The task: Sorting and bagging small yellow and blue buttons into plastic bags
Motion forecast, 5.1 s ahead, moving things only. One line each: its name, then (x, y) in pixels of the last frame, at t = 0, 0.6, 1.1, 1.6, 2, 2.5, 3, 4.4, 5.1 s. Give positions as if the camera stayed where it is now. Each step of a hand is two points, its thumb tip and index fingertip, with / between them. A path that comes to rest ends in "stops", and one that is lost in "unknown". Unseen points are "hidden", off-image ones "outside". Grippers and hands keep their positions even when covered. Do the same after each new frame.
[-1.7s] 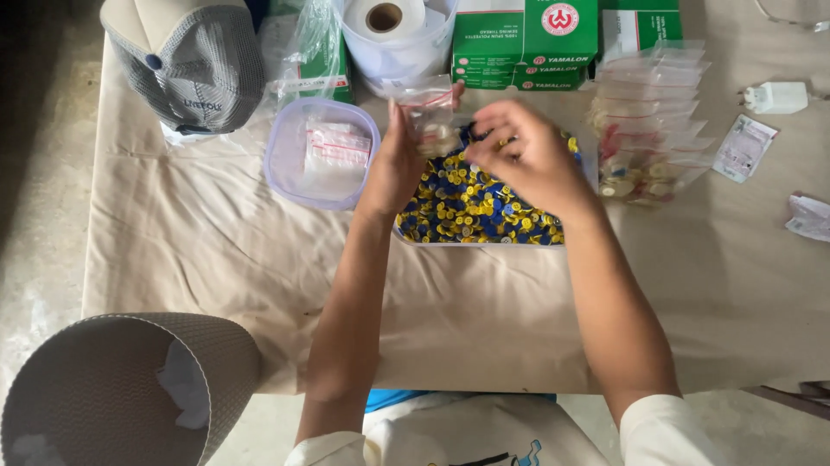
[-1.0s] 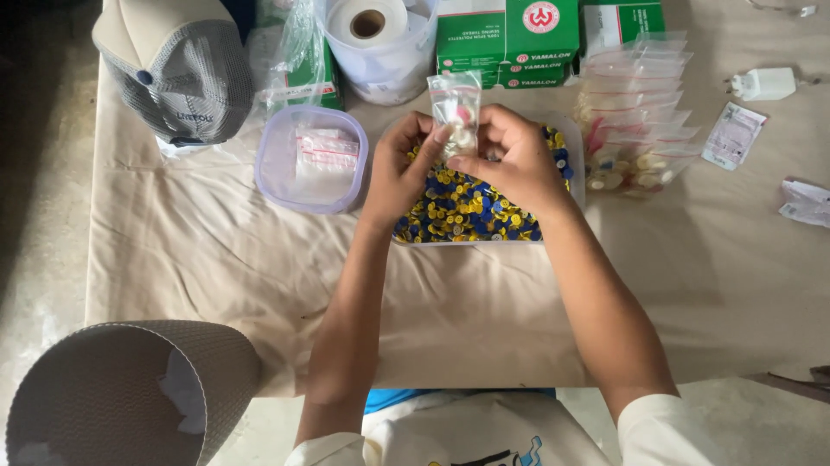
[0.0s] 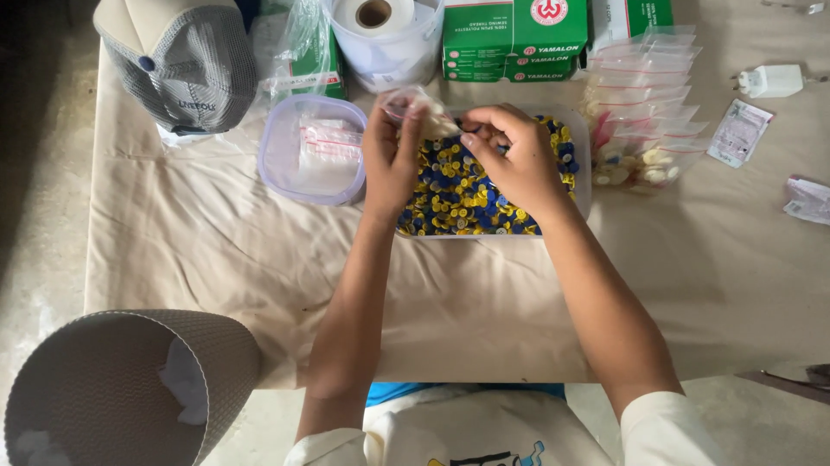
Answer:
small clear zip bag of cream and pink buttons: (420, 114) (404, 117) (395, 112) (404, 113) (407, 113) (408, 112) (407, 112) (397, 111) (407, 106)
left hand: (417, 106)/(422, 100) (401, 103)/(399, 114) (410, 104)/(408, 113) (418, 112)/(403, 125) (420, 112)/(405, 125) (420, 112)/(405, 122) (420, 110)/(404, 114) (413, 105)/(404, 105) (419, 110)/(411, 76)
right hand: (465, 132)/(464, 119) (448, 199)/(429, 186) (492, 152)/(474, 143) (477, 213)/(448, 161) (486, 145)/(472, 125) (503, 134)/(482, 121) (518, 123)/(474, 137) (487, 137)/(464, 138) (472, 207)/(471, 198)

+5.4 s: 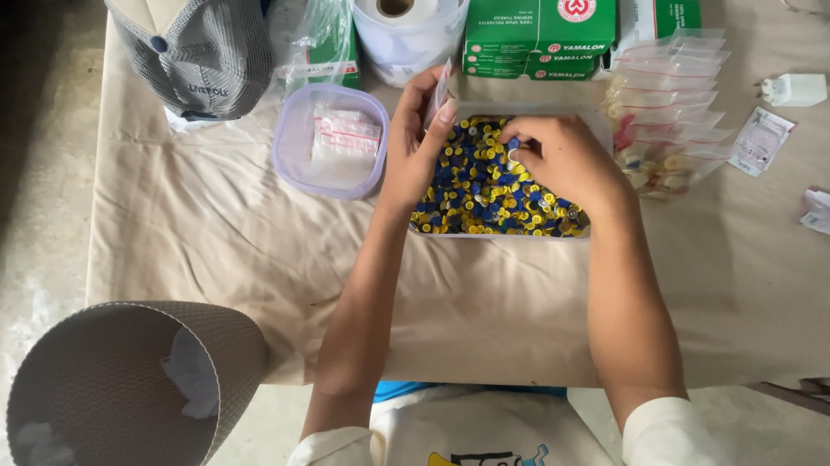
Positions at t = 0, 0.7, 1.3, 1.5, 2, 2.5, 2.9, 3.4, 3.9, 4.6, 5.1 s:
small clear zip bag of cream and pink buttons: (438, 98) (482, 129) (421, 106) (419, 105) (425, 102) (426, 101) (478, 125) (463, 126) (482, 91) (442, 83) (427, 81)
left hand: (448, 107)/(447, 70) (501, 155)/(488, 112) (401, 99)/(430, 57) (401, 96)/(431, 58) (412, 96)/(441, 60) (413, 98)/(441, 66) (484, 144)/(497, 118) (441, 102)/(482, 111) (489, 126)/(486, 119) (454, 104)/(450, 100) (440, 101)/(436, 102)
right hand: (519, 153)/(500, 144) (526, 104)/(521, 106) (445, 230)/(426, 195) (480, 181)/(455, 177) (497, 169)/(482, 151) (456, 180)/(447, 192) (535, 104)/(526, 105) (518, 136)/(507, 102) (485, 125)/(489, 120) (494, 140)/(498, 108) (451, 203)/(429, 178)

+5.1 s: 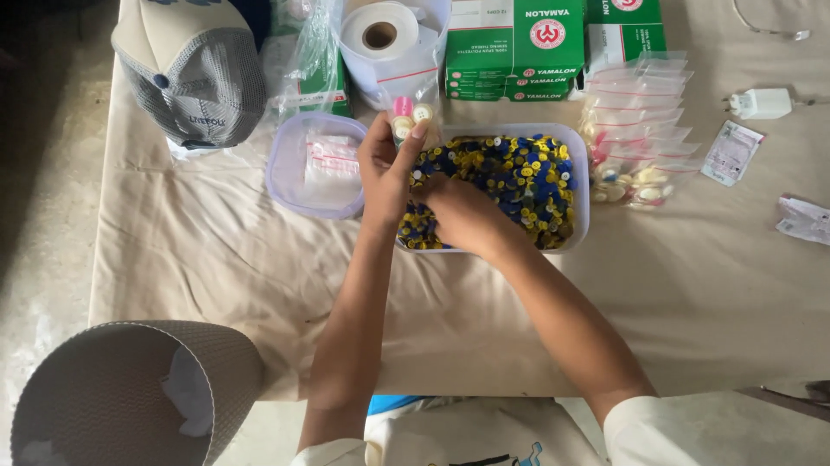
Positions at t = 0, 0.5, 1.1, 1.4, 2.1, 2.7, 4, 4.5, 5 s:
small clear zip bag of cream and pink buttons: (410, 107) (410, 104) (411, 107) (408, 105) (387, 104) stops
left hand: (422, 126)/(419, 126) (420, 123)/(419, 121) (423, 125)/(422, 123) (419, 125)/(417, 119) (397, 121)/(399, 117) (401, 123)/(405, 119) (401, 121)/(401, 117) stops
right hand: (439, 220)/(418, 197) (503, 156)/(478, 146) (511, 144)/(500, 145) (519, 153)/(495, 141) (438, 216)/(423, 198) (494, 157)/(477, 144) (468, 149)/(459, 141) (414, 224)/(403, 180) (475, 186)/(452, 166)

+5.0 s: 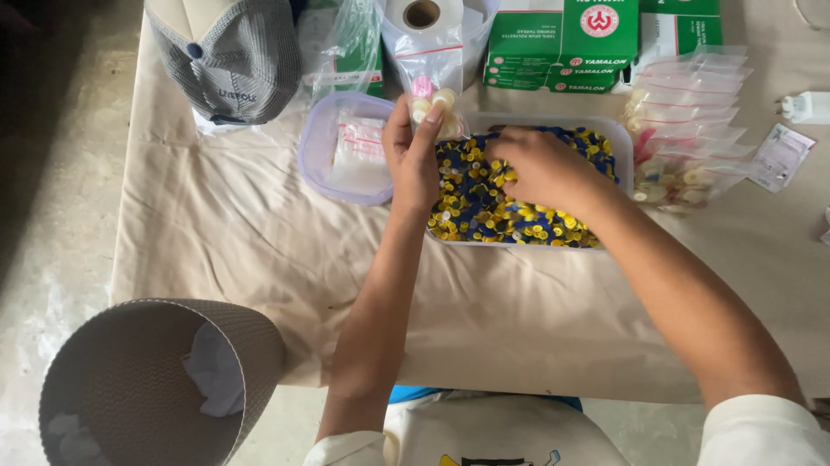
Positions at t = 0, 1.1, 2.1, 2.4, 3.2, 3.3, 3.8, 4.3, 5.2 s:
small clear zip bag of cream and pink buttons: (432, 91) (434, 92) (482, 100) (502, 104) (519, 130) (518, 129) (474, 108) (472, 118) (458, 109)
cream button: hidden hidden (555, 130) (556, 139) (555, 102) (554, 98) hidden hidden hidden
left hand: (436, 108)/(436, 99) (436, 108)/(437, 99) (485, 119)/(485, 112) (501, 125)/(499, 117) (520, 146)/(516, 133) (517, 143)/(514, 132) (497, 124)/(485, 105) (486, 121)/(486, 99) (442, 98)/(480, 76)
right hand: (510, 177)/(486, 156) (495, 192)/(498, 193) (528, 142)/(561, 137) (559, 142)/(557, 133) (569, 93)/(560, 87) (575, 91)/(562, 80) (560, 174)/(555, 137) (512, 160)/(510, 160) (547, 183)/(575, 146)

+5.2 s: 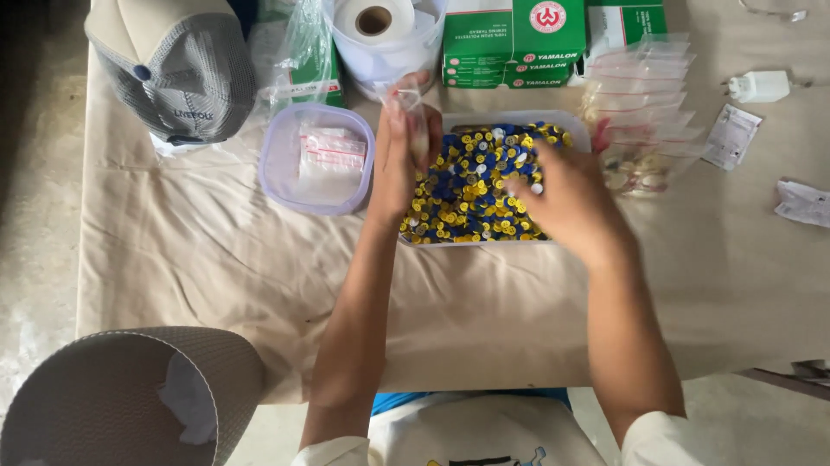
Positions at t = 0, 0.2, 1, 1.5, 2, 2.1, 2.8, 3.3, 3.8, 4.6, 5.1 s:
small clear zip bag of cream and pink buttons: (411, 114) (408, 127) (480, 140) (554, 111) (550, 111) (529, 121) (458, 105) (462, 108) (457, 105) (437, 98) (438, 98)
left hand: (393, 105)/(432, 80) (385, 103)/(418, 71) (503, 163)/(496, 100) (476, 186)/(480, 166) (504, 192)/(516, 120) (535, 173)/(518, 86) (462, 131)/(447, 114) (465, 131)/(451, 125) (472, 131)/(452, 116) (451, 119)/(436, 106) (450, 116)/(435, 104)
right hand: (510, 180)/(535, 141) (440, 214)/(458, 158) (474, 165)/(464, 140) (532, 125)/(540, 100) (541, 129)/(543, 92) (531, 144)/(521, 112) (469, 179)/(468, 207) (513, 154)/(490, 156) (490, 156)/(494, 139) (489, 160)/(481, 145) (506, 133)/(498, 127)

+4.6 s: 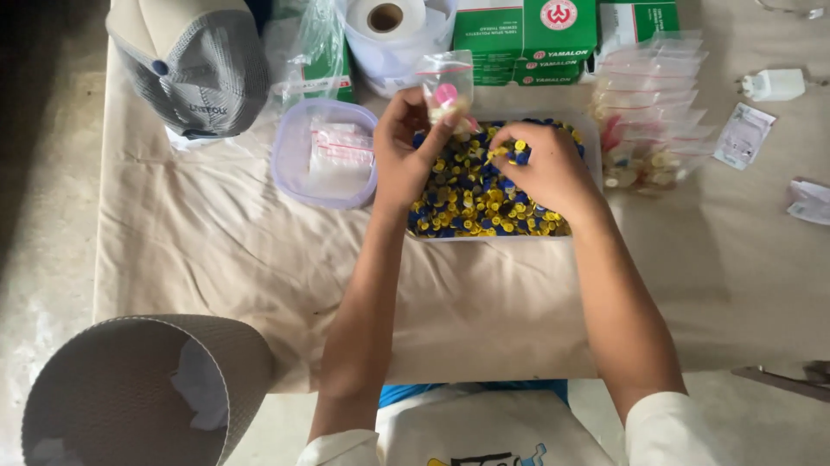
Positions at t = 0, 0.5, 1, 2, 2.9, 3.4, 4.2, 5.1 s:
small clear zip bag of cream and pink buttons: (447, 95) (448, 94) (455, 99) (484, 132) (485, 128) (462, 120) (404, 114) (402, 112)
black button: hidden hidden hidden (522, 101) (496, 129) hidden hidden hidden
left hand: (461, 115)/(446, 102) (460, 112)/(445, 100) (469, 120)/(450, 107) (488, 157)/(474, 133) (491, 156)/(489, 128) (469, 151)/(467, 88) (407, 103)/(419, 90) (406, 99)/(418, 88)
right hand: (498, 157)/(490, 142) (515, 130)/(508, 124) (518, 154)/(510, 149) (540, 93)/(531, 93) (507, 115)/(496, 112) (546, 109)/(535, 96) (478, 166)/(469, 154) (572, 176)/(523, 180)

